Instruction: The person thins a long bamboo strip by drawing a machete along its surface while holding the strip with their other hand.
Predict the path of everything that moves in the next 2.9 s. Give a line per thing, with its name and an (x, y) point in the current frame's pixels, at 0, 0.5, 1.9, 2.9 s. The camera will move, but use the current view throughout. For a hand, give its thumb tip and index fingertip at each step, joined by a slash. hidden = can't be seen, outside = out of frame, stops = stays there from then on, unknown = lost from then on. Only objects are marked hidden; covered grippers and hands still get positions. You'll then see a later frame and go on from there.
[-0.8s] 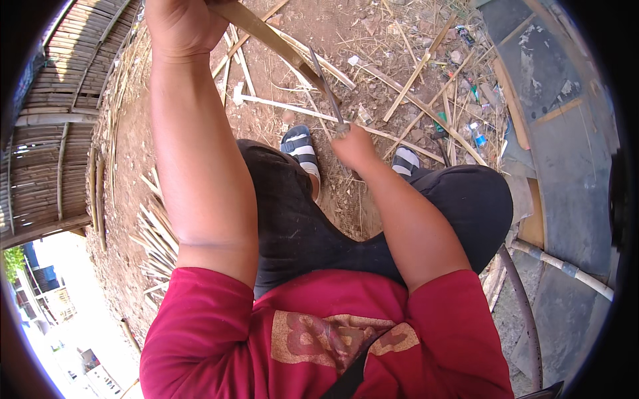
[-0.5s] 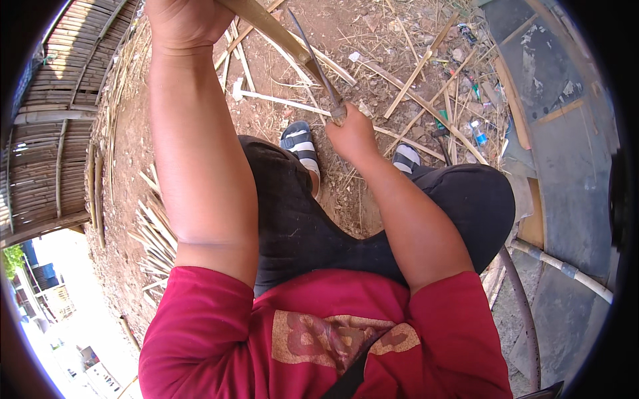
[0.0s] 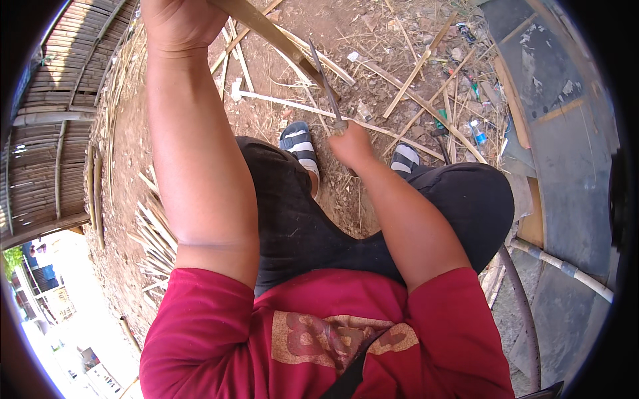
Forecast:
machete: (327, 91) (331, 97) (343, 116) (340, 113)
right hand: (331, 135)/(340, 125) (335, 140)/(344, 128) (342, 147)/(350, 140) (341, 146)/(350, 136)

